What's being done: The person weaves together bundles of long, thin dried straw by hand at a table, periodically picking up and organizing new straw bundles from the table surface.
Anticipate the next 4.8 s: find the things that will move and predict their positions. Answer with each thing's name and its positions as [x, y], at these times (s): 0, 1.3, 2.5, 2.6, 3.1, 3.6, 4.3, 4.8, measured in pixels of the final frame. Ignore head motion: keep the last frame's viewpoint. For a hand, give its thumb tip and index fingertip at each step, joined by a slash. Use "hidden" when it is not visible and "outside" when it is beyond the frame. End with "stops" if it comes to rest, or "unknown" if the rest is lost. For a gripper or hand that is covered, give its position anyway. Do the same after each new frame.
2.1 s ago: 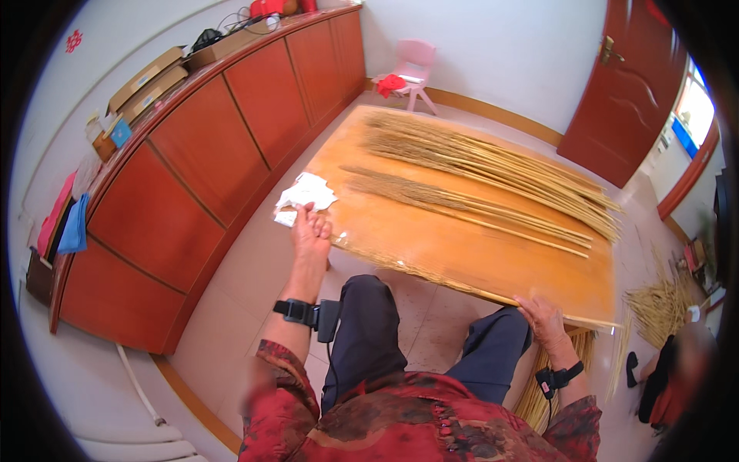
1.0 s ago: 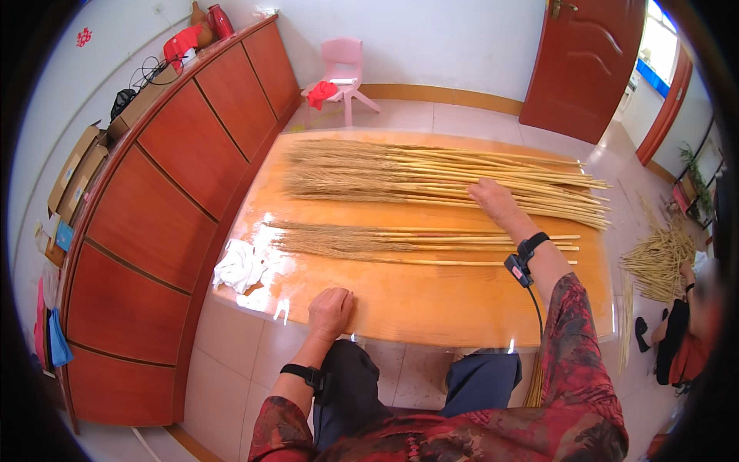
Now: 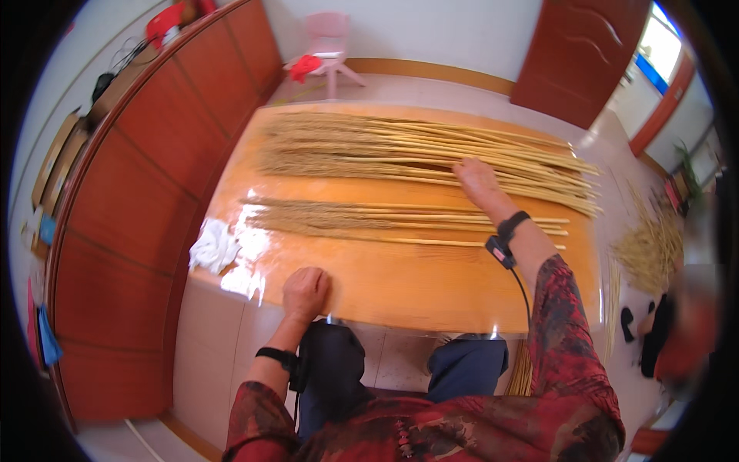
single dried straw stalk with tassel: [406, 241] [399, 241] [372, 327] [374, 332] [459, 348] [420, 279] [351, 301] [355, 296]
left hand: [325, 274]/[320, 277] [325, 273]/[321, 280] [299, 290]/[319, 289] [292, 291]/[312, 292] [363, 331]/[395, 332] [368, 344]/[382, 340] [367, 338]/[373, 339] [361, 335]/[366, 336]
right hand: [465, 177]/[461, 174] [420, 236]/[422, 234] [471, 325]/[470, 318] [482, 327]/[482, 318] [443, 327]/[428, 311] [416, 288]/[406, 271] [383, 361]/[377, 360] [384, 359]/[383, 361]

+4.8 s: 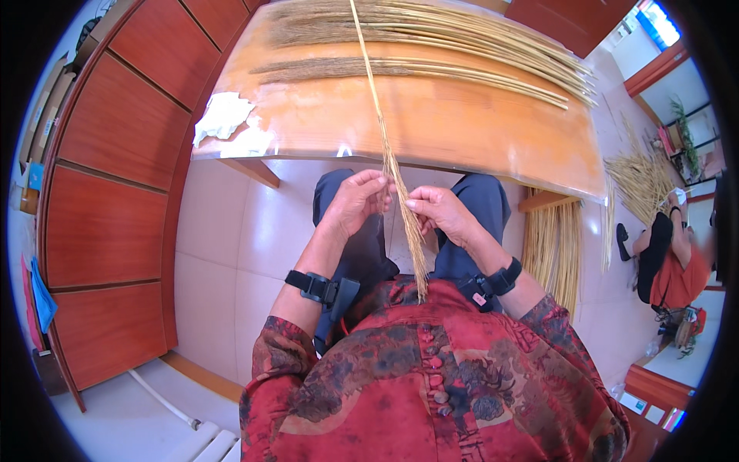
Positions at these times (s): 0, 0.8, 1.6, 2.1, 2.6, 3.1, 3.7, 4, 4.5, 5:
left hand: [383, 177]/[388, 179] [391, 169]/[392, 171] [398, 180]/[396, 183] [394, 178]/[395, 181] [398, 183]/[396, 185] [401, 185]/[399, 187] [398, 181]/[397, 184] [398, 183]/[397, 185] [398, 181]/[395, 181] [395, 175]/[393, 177]
right hand: [409, 200]/[406, 208] [414, 173]/[413, 182] [404, 182]/[402, 185] [413, 179]/[410, 180] [411, 169]/[407, 172] [405, 179]/[403, 178] [407, 178]/[405, 180] stops

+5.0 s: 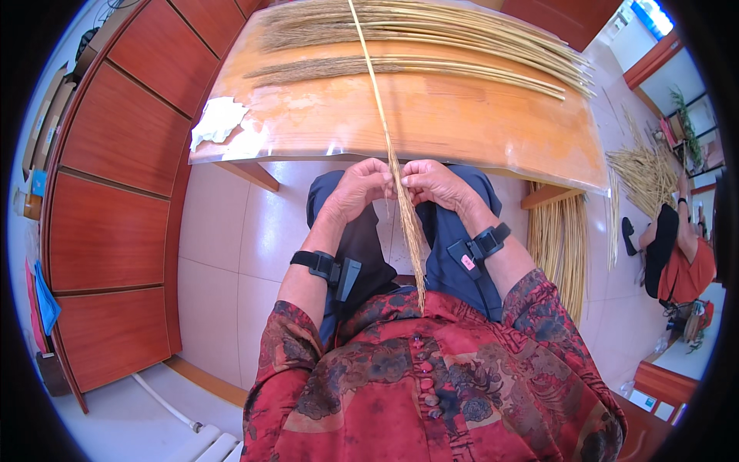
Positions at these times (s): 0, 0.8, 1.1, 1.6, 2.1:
left hand: [389, 173]/[388, 175] [394, 184]/[395, 190] [391, 181]/[394, 187] [393, 178]/[393, 182] [390, 175]/[392, 176]

